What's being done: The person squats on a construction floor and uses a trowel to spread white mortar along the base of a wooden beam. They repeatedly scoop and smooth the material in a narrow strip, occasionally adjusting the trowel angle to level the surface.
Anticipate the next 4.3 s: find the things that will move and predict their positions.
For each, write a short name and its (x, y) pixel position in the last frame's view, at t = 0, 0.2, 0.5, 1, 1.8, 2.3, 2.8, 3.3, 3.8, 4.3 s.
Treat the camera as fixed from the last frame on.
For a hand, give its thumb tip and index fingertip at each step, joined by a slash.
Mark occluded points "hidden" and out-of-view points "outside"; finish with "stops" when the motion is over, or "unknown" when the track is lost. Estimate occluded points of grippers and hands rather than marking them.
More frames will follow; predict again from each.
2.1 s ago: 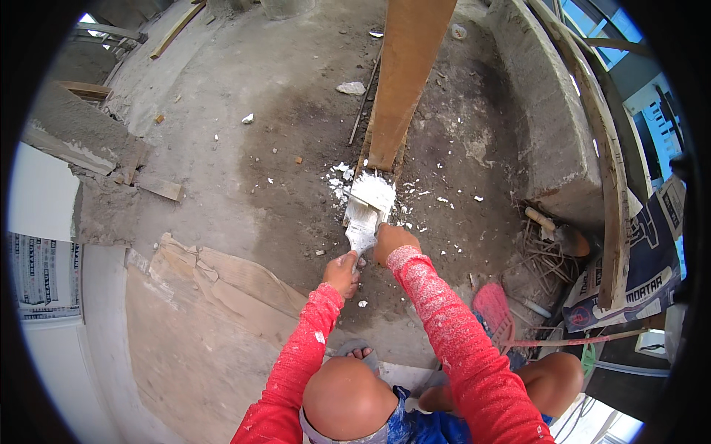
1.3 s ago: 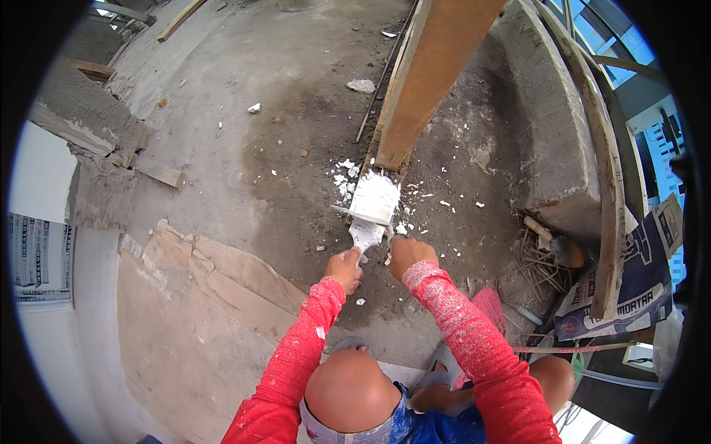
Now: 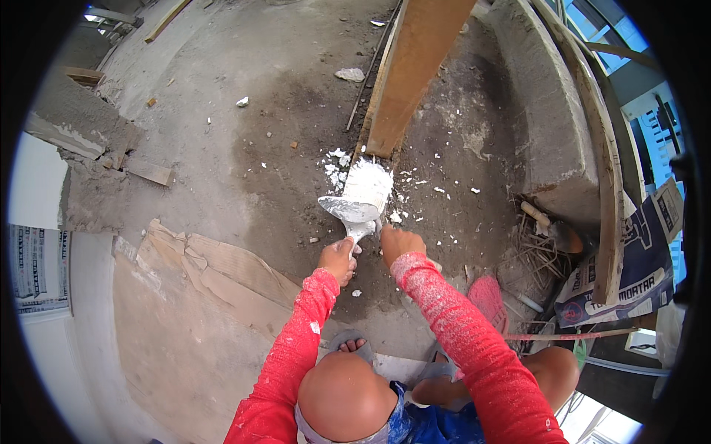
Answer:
pointed metal trowel: (355, 211) (357, 205) (364, 208) (365, 202) (373, 211) (366, 211) (366, 210) (366, 198) (363, 208) (363, 212)
right hand: (391, 242)/(392, 236) (392, 241)/(393, 238) (395, 242)/(396, 237) (395, 243)/(394, 239) (404, 255)/(405, 250) (394, 250)/(392, 245) stops

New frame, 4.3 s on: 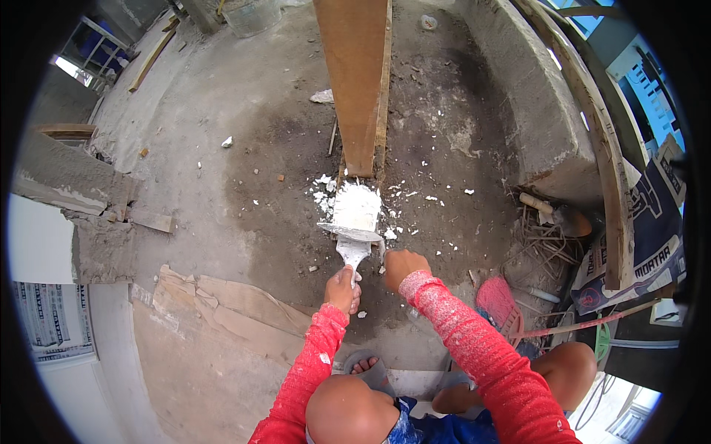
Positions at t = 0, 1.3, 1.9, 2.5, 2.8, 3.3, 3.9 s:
pointed metal trowel: (357, 234) (365, 223) (363, 219) (361, 225) (362, 225) (361, 234) (353, 224)

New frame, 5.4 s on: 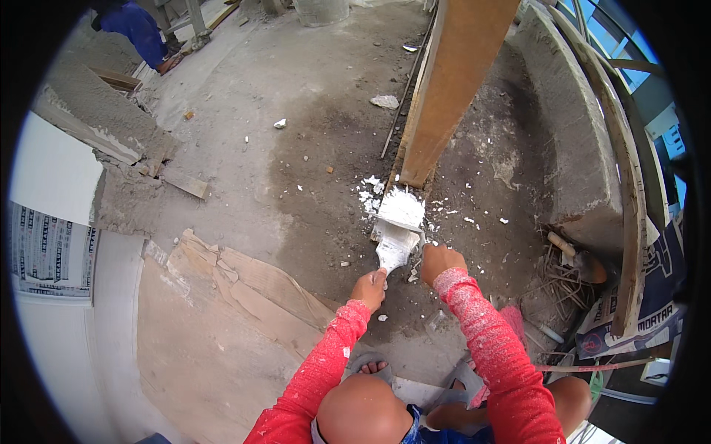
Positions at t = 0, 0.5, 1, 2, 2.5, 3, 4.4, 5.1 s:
white plaster-coated putty knife: (393, 251) (392, 250) (392, 246) (392, 245) (392, 245) (392, 253) (379, 243) (378, 246)
pointed metal trowel: (402, 226) (403, 235) (406, 225) (411, 223) (405, 222) (401, 246) (407, 220) (395, 241)
left hand: (384, 270)/(384, 286) (384, 265)/(384, 283) (380, 262)/(379, 281) (378, 262)/(377, 281) (379, 264)/(379, 282) (383, 268)/(385, 287) (374, 261)/(377, 276) (373, 260)/(374, 277)
right hand: (430, 267)/(432, 262) (438, 264)/(438, 262) (442, 257)/(443, 255) (441, 262)/(441, 257) (435, 263)/(437, 259) (430, 274)/(433, 269) (423, 267)/(426, 263) (429, 268)/(430, 264)

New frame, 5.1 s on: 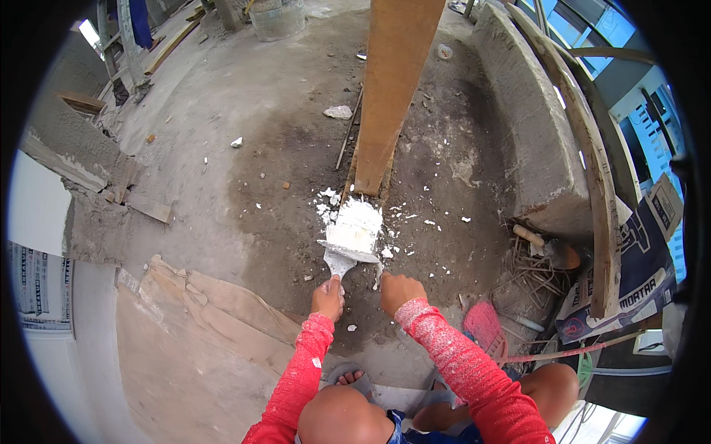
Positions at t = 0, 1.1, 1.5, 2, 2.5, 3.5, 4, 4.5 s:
pointed metal trowel: (355, 254) (369, 223) (365, 239) (374, 241) (359, 242) (355, 238) (352, 235) (350, 243)
left hand: (336, 275)/(339, 292) (328, 275)/(324, 287) (342, 284)/(337, 286) (347, 284)/(342, 286) (346, 285)/(344, 288) (347, 280)/(344, 283) (349, 278)/(346, 281) (348, 278)/(342, 277)
right hand: (393, 278)/(394, 274) (388, 271)/(396, 264) (396, 295)/(409, 288) (390, 286)/(404, 280) (382, 282)/(391, 274) (385, 272)/(389, 267) (382, 272)/(386, 266) (385, 265)/(390, 263)

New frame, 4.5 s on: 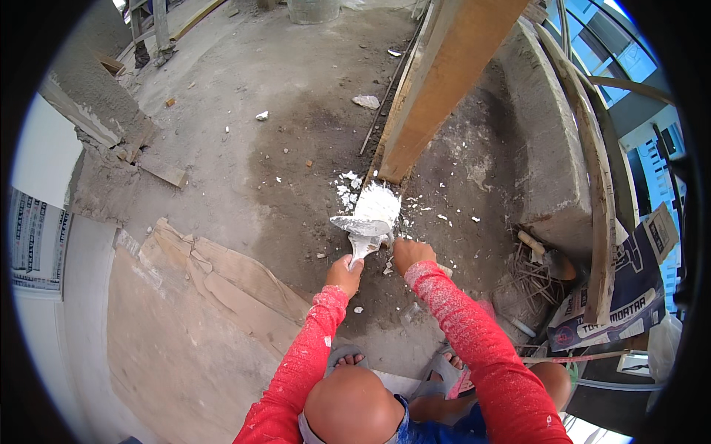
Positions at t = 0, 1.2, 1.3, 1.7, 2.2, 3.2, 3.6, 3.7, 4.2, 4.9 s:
white plaster-coated putty knife: (364, 241) (364, 241) (363, 241) (361, 244) (362, 243) (361, 244) (361, 244) (350, 243) (311, 274) (352, 245)
pointed metal trowel: (367, 226) (372, 225) (376, 219) (379, 236) (381, 217) (379, 236) (384, 232) (384, 209) (378, 232) (428, 236)
left hand: (360, 261)/(353, 259) (360, 262)/(354, 264) (360, 262)/(353, 263) (360, 263)/(355, 272) (360, 264)/(355, 271) (366, 266)/(361, 271) (362, 267)/(358, 274) (349, 272)/(348, 280) (299, 301)/(312, 324) (342, 262)/(367, 285)
right hand: (399, 251)/(402, 250) (396, 261)/(400, 256) (396, 260)/(400, 256) (402, 264)/(405, 260) (392, 266)/(399, 262) (385, 276)/(390, 275) (396, 268)/(405, 263) (403, 261)/(413, 257) (391, 264)/(398, 280) (427, 283)/(437, 276)

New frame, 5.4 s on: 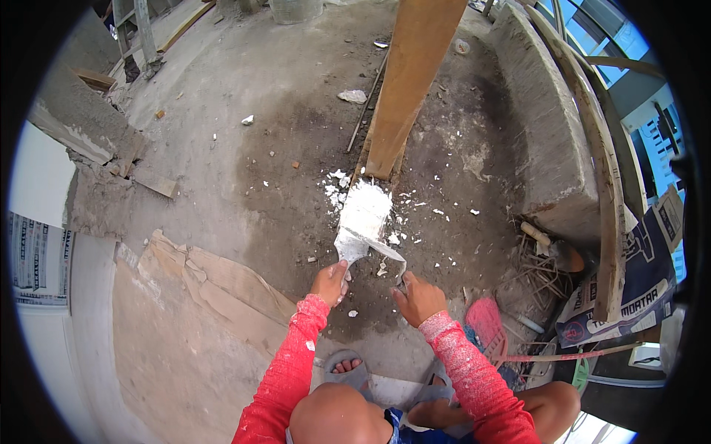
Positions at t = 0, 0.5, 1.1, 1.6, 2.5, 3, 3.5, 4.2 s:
pointed metal trowel: (380, 248) (381, 224) (367, 224) (361, 227) (357, 217) (359, 223) (353, 231) (362, 213)
right hand: (396, 291)/(408, 282) (395, 272)/(409, 268) (393, 265)/(403, 259) (397, 257)/(400, 253) (388, 254)/(394, 251) stops

